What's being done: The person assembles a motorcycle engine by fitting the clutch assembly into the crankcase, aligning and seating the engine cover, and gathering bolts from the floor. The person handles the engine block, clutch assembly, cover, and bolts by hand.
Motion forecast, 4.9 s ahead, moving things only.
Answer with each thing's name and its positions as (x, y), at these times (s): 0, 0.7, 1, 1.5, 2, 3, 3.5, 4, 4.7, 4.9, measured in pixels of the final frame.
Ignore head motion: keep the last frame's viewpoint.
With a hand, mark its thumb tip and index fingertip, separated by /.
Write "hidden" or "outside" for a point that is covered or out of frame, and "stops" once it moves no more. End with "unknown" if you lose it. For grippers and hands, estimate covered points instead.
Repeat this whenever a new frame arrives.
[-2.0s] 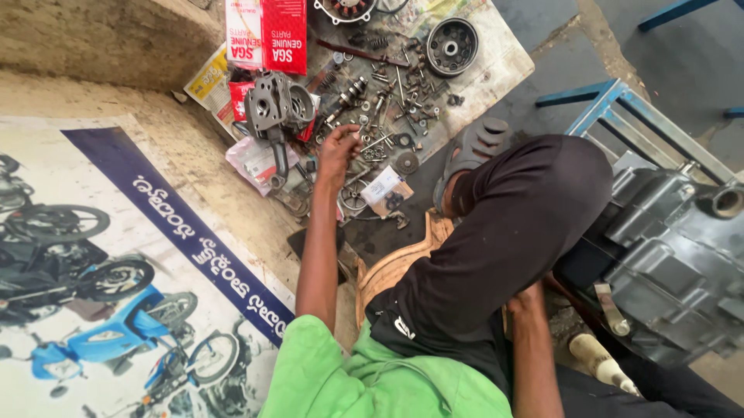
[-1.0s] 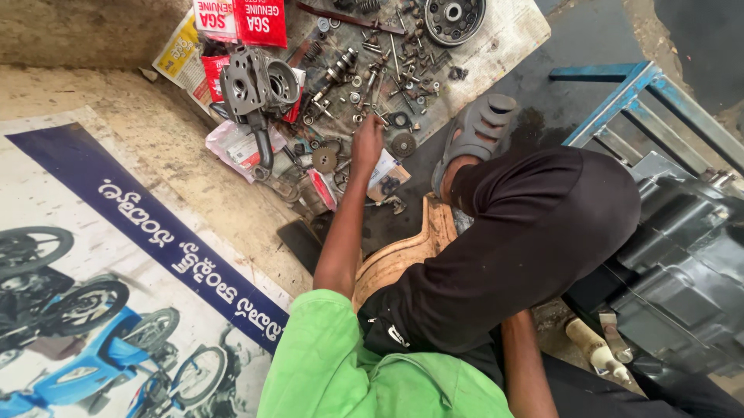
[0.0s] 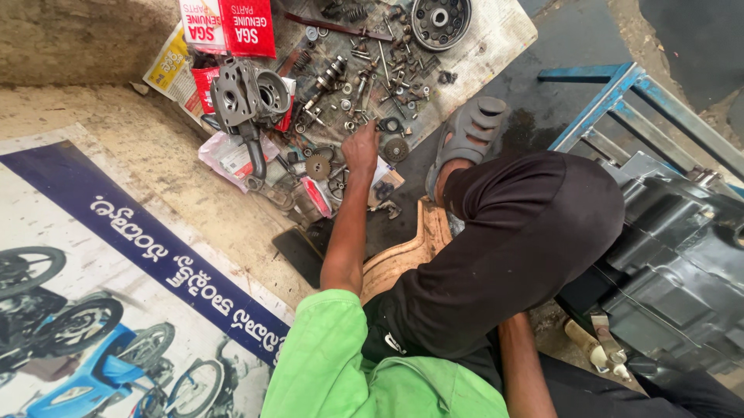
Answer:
left hand: (384, 126)/(375, 119) (393, 117)/(378, 110) (358, 45)/(359, 34) (356, 25)/(357, 0) (365, 49)/(361, 33) (379, 119)/(372, 126) (359, 105)/(352, 102) (373, 144)/(371, 142) (384, 125)/(382, 119) (376, 125)/(380, 118)
right hand: (504, 243)/(490, 230) (503, 243)/(489, 232) (506, 249)/(492, 239) (508, 263)/(495, 253) (505, 260)/(492, 250) (497, 239)/(485, 229) (495, 237)/(483, 227) (495, 239)/(484, 230) (496, 244)/(485, 234) (497, 249)/(487, 241)

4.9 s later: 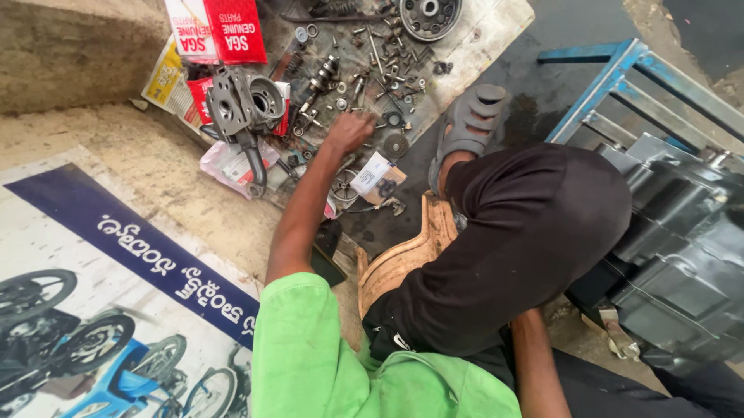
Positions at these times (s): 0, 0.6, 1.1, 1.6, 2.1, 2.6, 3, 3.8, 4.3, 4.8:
bunch of steel bolts: hidden hidden hidden hidden hidden (477, 358) (430, 303) (443, 292) (442, 300) (454, 322)
small bunch of steel bolts: hidden hidden hidden hidden hidden (519, 355) (511, 357) (499, 359) hidden hidden
left hand: (377, 121)/(379, 114) (378, 121)/(374, 116) (377, 126)/(371, 118) (383, 121)/(375, 117) (367, 120)/(357, 121) (481, 341)/(491, 340) (445, 299)/(442, 305) (450, 307)/(445, 306) (456, 302)/(442, 300) (476, 318)/(464, 322)
right hand: (508, 239)/(497, 231) (509, 248)/(498, 240) (505, 245)/(494, 237) (501, 243)/(490, 235) (494, 234)/(484, 226) (539, 341)/(506, 337) (509, 363)/(490, 351) (490, 346)/(488, 343) (494, 354)/(489, 347) (506, 347)/(495, 346)

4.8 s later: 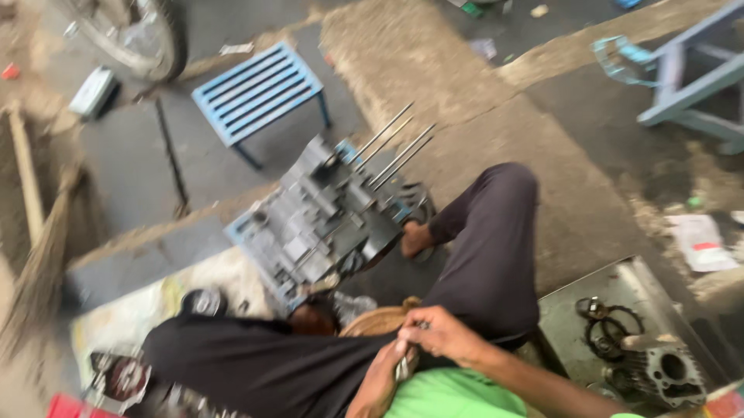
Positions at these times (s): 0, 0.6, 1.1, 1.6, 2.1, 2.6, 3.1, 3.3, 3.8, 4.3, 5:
bunch of steel bolts: (405, 365) (403, 363) (396, 335) (401, 333) (397, 331) (401, 332) (401, 331) (400, 330) (397, 330) stops
small bunch of steel bolts: hidden (449, 324) (448, 321) (418, 307) (421, 314) (420, 303) (427, 319) (425, 319) (420, 317) (434, 302) (430, 322)
left hand: (403, 343)/(412, 354) (399, 339)/(407, 359) (377, 309)/(411, 307) (365, 306)/(407, 297) (360, 306)/(407, 294) (362, 307)/(413, 299) (363, 306)/(415, 298) (361, 305)/(414, 297) (358, 306)/(412, 295) (361, 307)/(412, 297) (342, 309)/(403, 287)
right hand: (402, 330)/(404, 339) (430, 300)/(437, 324) (426, 307)/(419, 314) (399, 311)/(391, 301) (401, 320)/(401, 309) (400, 316)/(397, 297) (412, 338)/(397, 305) (411, 339)/(396, 305) (402, 317)/(399, 307) (410, 311)/(402, 289) (407, 348)/(391, 313)

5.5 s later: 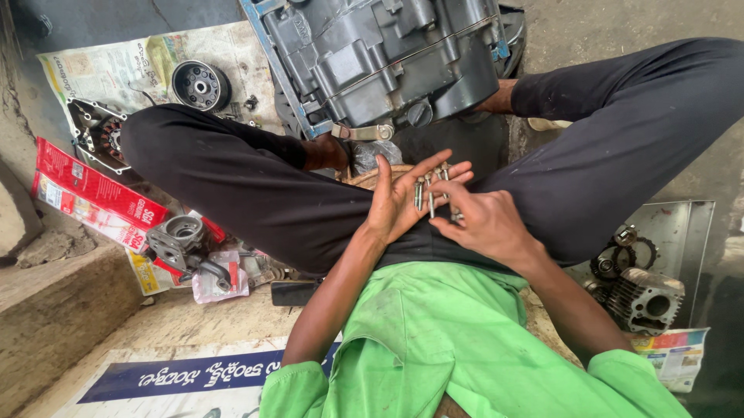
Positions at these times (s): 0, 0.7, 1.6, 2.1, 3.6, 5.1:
small bunch of steel bolts: (457, 216) (474, 195) (478, 199) (466, 206) (483, 198) hidden
left hand: (375, 155)/(451, 152) (381, 156)/(452, 159) (379, 155)/(453, 159) (377, 154)/(453, 157) (366, 154)/(445, 148) (358, 160)/(451, 145)
right hand: (435, 219)/(436, 184) (446, 206)/(447, 162) (449, 204)/(453, 167) (440, 210)/(451, 173) (455, 201)/(463, 155) (421, 209)/(421, 175)

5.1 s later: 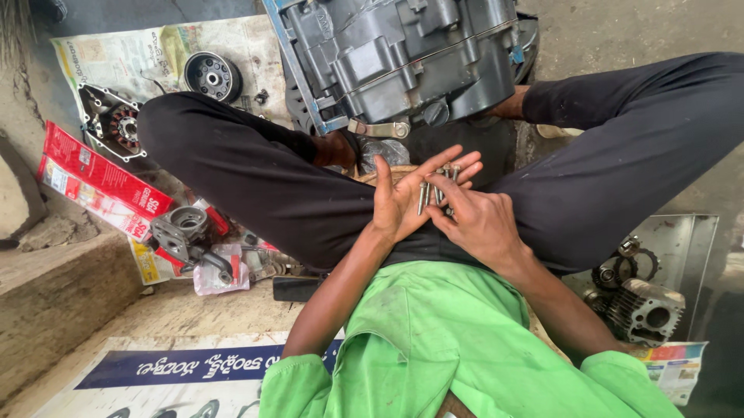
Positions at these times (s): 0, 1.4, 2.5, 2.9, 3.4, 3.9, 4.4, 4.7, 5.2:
bunch of steel bolts: (434, 190) (428, 181) (433, 182) (430, 181) (429, 180) (431, 182) (432, 183) (436, 182) (429, 167)
small bunch of steel bolts: hidden (472, 207) (469, 182) (493, 193) (491, 201) (479, 183) (482, 177) (485, 180) (489, 185)
left hand: (369, 157)/(462, 147) (375, 149)/(451, 142) (379, 148)/(453, 146) (375, 149)/(450, 145) (373, 148)/(449, 144) (380, 148)/(450, 147) (382, 147)/(452, 146) (384, 149)/(452, 150) (376, 136)/(444, 132)
right hand: (429, 209)/(431, 175) (473, 180)/(454, 177) (446, 197)/(459, 152) (478, 180)/(465, 155) (487, 174)/(471, 171) (473, 159)/(466, 151) (459, 160)/(470, 154) (472, 157)/(468, 158) (483, 156)/(469, 160)

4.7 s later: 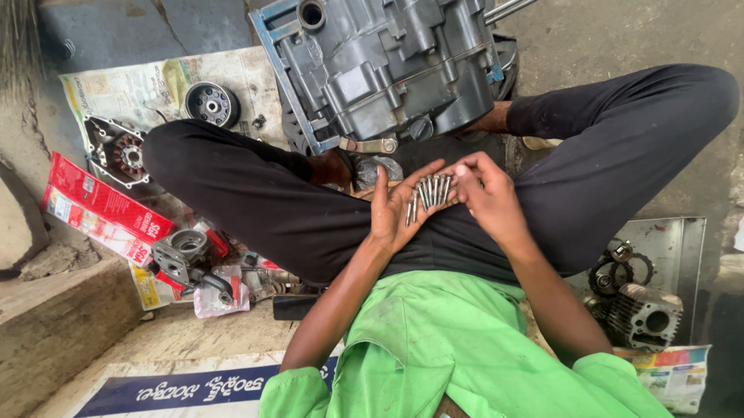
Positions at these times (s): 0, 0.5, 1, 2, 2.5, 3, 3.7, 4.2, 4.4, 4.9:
bunch of steel bolts: (428, 195) (420, 182) (424, 180) (426, 180) (429, 178) (429, 175) (426, 175) (418, 187) (424, 180) (429, 180)
small bunch of steel bolts: (474, 191) (479, 196) (491, 196) (483, 169) (488, 155) (486, 177) (534, 165) (473, 172) (475, 163) (475, 156)
left hand: (377, 165)/(441, 164) (368, 154)/(433, 147) (359, 155)/(436, 139) (365, 154)/(439, 143) (368, 151)/(441, 142) (366, 150)/(442, 141) (364, 148)/(445, 137) (369, 154)/(437, 146) (370, 149)/(442, 143) (377, 148)/(444, 145)
right hand: (460, 169)/(457, 171) (472, 169)/(459, 173) (492, 169)/(477, 162) (452, 166)/(456, 164) (449, 154)/(446, 139) (452, 187)/(457, 142) (550, 141)/(525, 141) (481, 180)/(453, 134) (473, 155)/(462, 124) (462, 153)/(455, 149)

